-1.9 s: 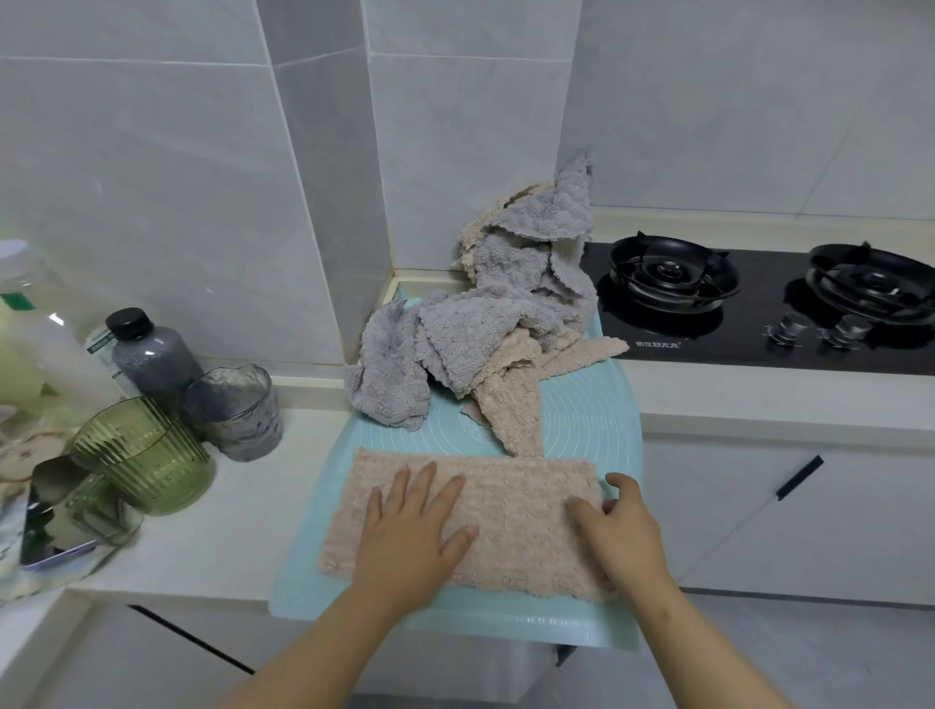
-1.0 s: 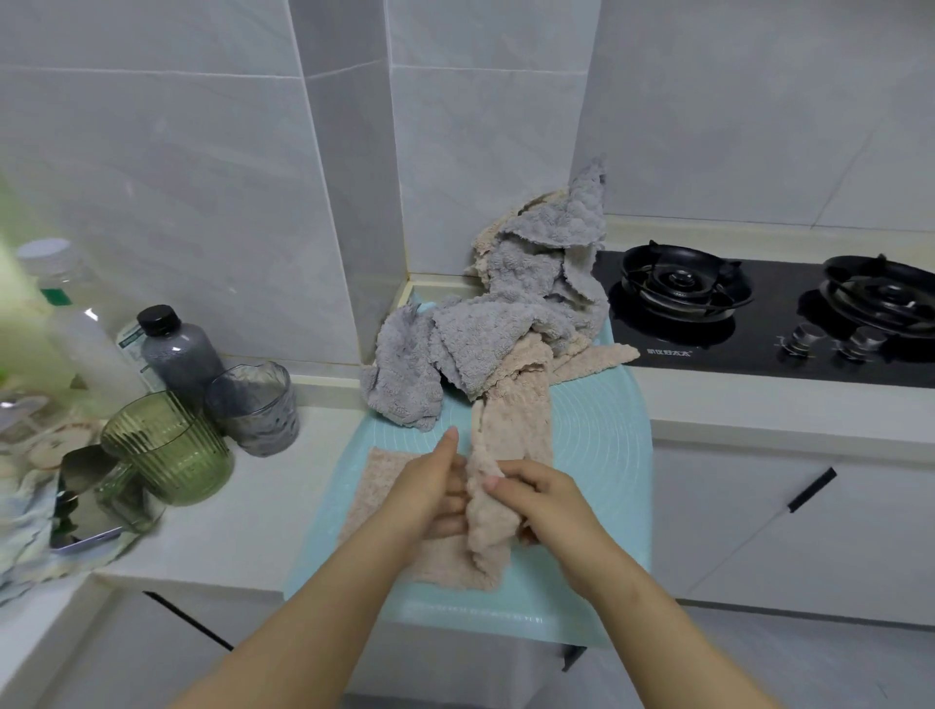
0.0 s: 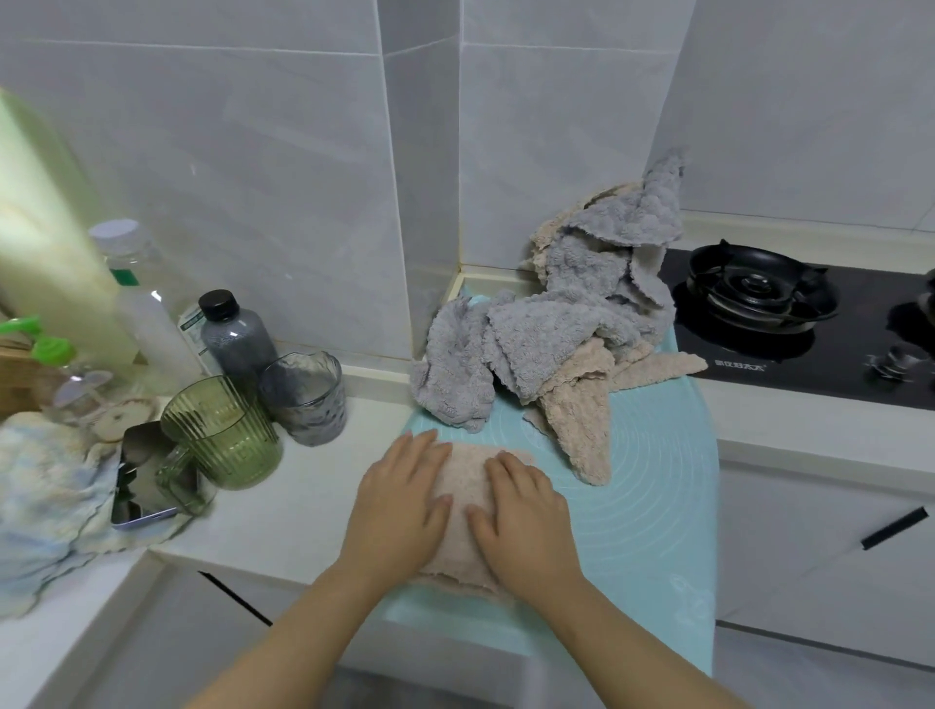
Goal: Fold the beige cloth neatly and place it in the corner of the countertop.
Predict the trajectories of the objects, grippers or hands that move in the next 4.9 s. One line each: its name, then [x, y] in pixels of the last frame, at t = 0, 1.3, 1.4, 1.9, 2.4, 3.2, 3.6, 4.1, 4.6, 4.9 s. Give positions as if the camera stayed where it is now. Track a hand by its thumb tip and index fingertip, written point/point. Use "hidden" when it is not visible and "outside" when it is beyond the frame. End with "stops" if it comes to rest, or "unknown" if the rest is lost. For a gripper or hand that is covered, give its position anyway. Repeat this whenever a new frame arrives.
beige cloth: [462, 519] [684, 502] [798, 531] outside outside outside outside outside outside outside
left hand: [442, 502]/[441, 464] [639, 446]/[647, 389] [723, 468]/[752, 433] outside outside outside outside outside outside outside
right hand: [475, 504]/[483, 458] [705, 499]/[733, 483] [809, 532]/[837, 504] outside outside outside outside outside outside outside

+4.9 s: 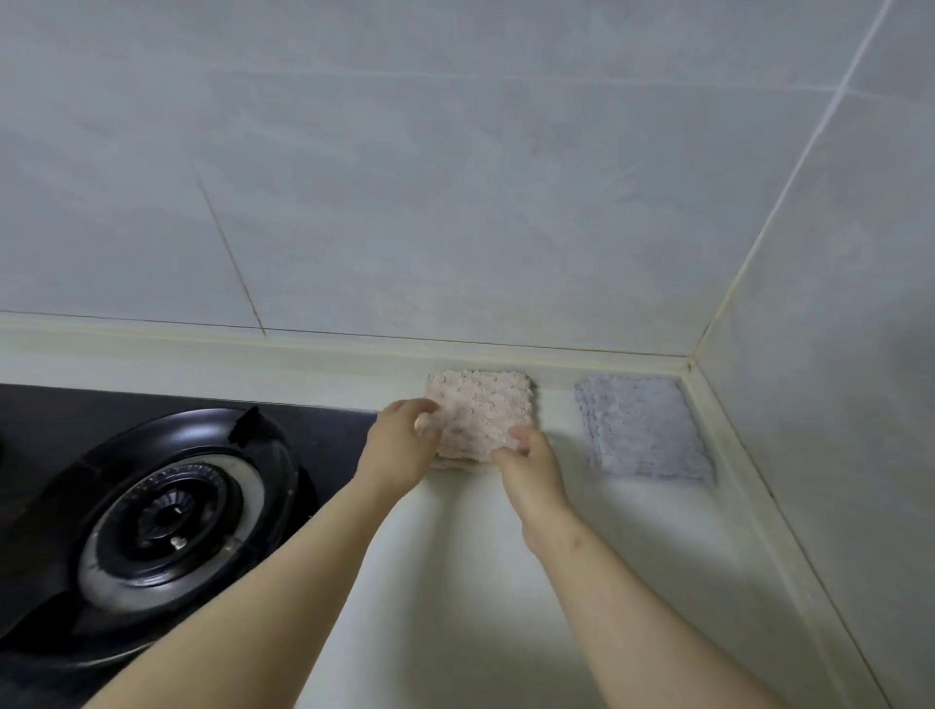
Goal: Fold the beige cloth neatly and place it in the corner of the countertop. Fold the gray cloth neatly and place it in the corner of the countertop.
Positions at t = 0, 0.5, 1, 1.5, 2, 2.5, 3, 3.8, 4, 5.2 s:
beige cloth: [479, 417] [485, 396] stops
left hand: [435, 417]/[436, 399] outside unknown
right hand: [497, 451]/[504, 423] outside unknown

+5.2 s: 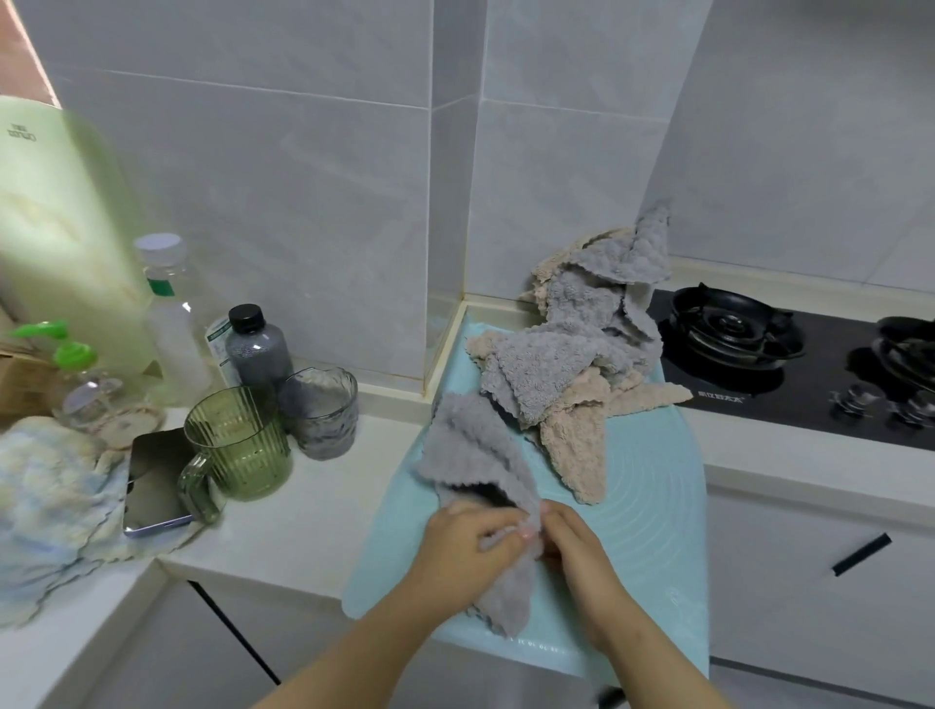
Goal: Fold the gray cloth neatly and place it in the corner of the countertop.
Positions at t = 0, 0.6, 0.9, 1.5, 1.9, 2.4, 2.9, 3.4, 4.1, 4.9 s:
gray cloth: [479, 497] [486, 513] [500, 540] [522, 547] [530, 550] [529, 528] [535, 533] [532, 532] [537, 519] [539, 525]
left hand: [527, 525]/[529, 522] [472, 528]/[489, 511] [469, 549]/[487, 538] [493, 475]/[476, 454] [473, 467]/[464, 441] [458, 446]/[454, 448] [466, 475]/[472, 467] [496, 598]/[477, 570] [459, 551]/[482, 530] [483, 583]/[494, 553]
right hand: [534, 505]/[516, 508] [509, 545]/[505, 540] [521, 516]/[530, 514] [577, 510]/[572, 516] [617, 489]/[629, 471] [635, 436]/[626, 440] [626, 485]/[611, 471] [567, 567]/[547, 567] [575, 585]/[590, 590] [619, 570]/[620, 575]

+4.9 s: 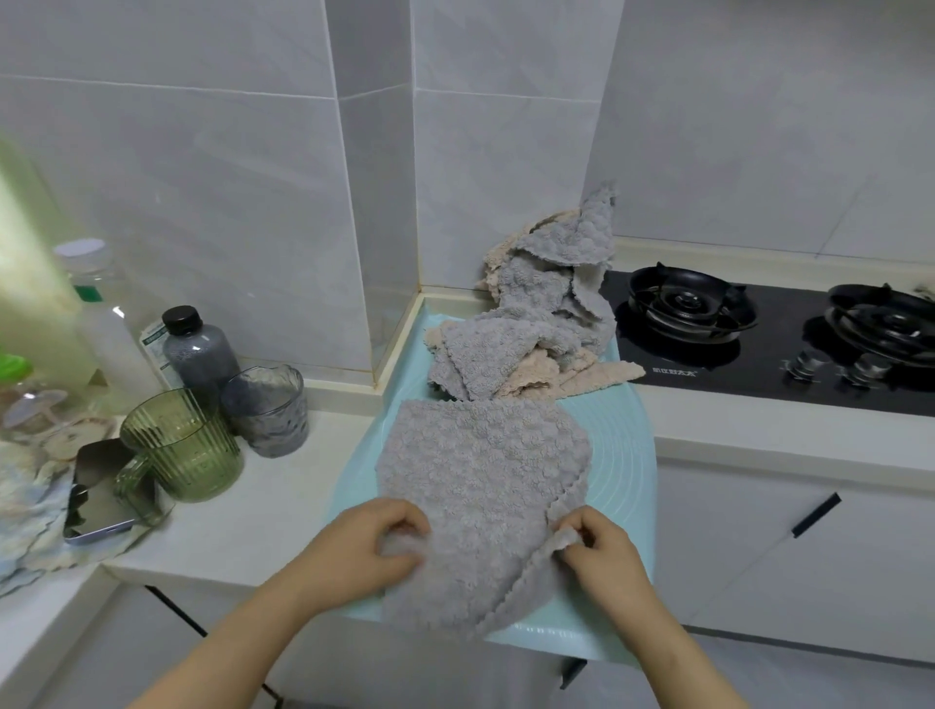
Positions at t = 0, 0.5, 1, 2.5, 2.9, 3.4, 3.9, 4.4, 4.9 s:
gray cloth: [482, 504] [484, 495] [478, 488] [477, 540] [479, 529] [485, 523] [480, 522] [486, 510] [488, 513]
left hand: [423, 563]/[433, 534] [405, 546]/[431, 516] [385, 511]/[408, 517] [401, 565]/[380, 550] [383, 460]/[390, 473] [385, 463]/[381, 470] [404, 469]/[387, 469] [378, 447]/[370, 443] [448, 501]/[449, 457]
right hand: [560, 542]/[558, 547] [561, 552]/[553, 554] [587, 533]/[588, 535] [569, 550]/[571, 563] [594, 492]/[585, 497] [601, 488]/[594, 498] [576, 497]/[584, 499] [598, 471]/[603, 463] [572, 509]/[587, 524]

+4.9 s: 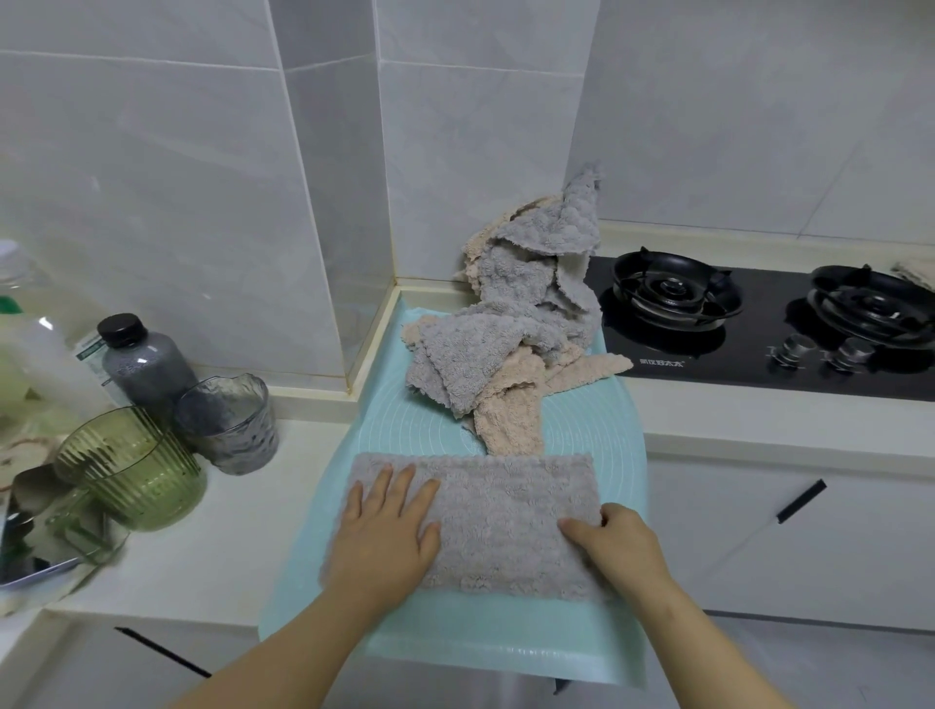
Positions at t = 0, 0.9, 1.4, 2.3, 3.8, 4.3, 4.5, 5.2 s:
gray cloth: [475, 526] [436, 520] [406, 516] [407, 516] outside outside outside outside
left hand: [432, 518]/[431, 467] [410, 435]/[449, 471] [368, 498]/[387, 454] [397, 530]/[387, 520] outside outside outside outside
right hand: [563, 518]/[578, 533] [451, 479]/[447, 492] [471, 496]/[464, 502] [418, 521]/[437, 469] outside outside outside outside

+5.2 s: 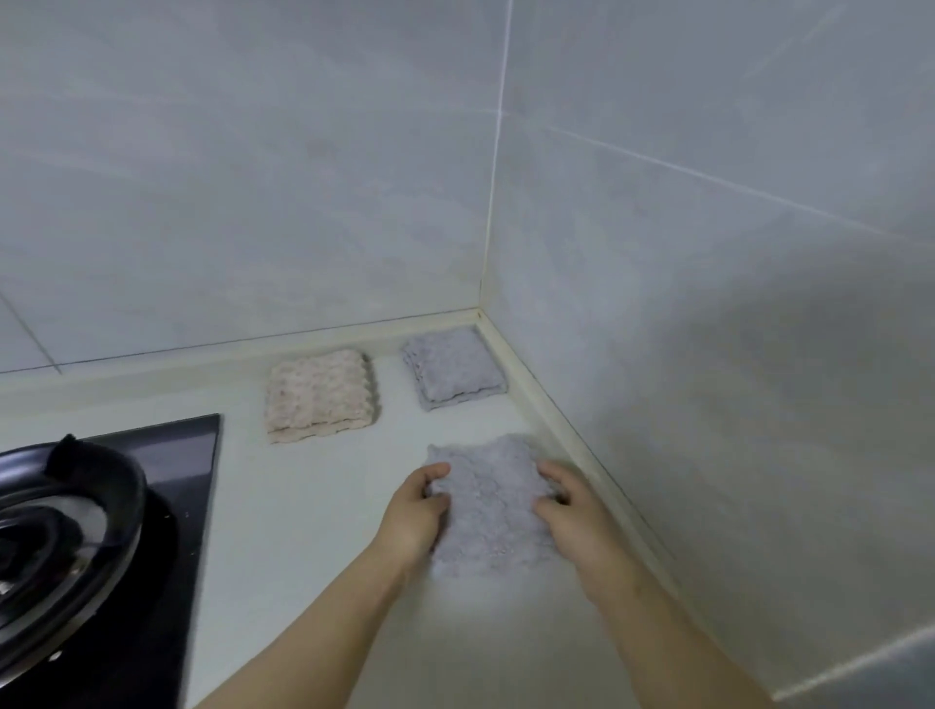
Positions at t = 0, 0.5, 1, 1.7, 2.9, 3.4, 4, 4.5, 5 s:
gray cloth: [489, 504] [493, 461] [491, 457] [488, 461] hidden hidden hidden hidden hidden
left hand: [436, 499]/[448, 474] [461, 465]/[460, 435] [476, 449]/[472, 416] [480, 457]/[460, 425] unknown
right hand: [539, 502]/[528, 462] [532, 456]/[521, 434] [510, 460]/[495, 465] [496, 452]/[500, 421] unknown

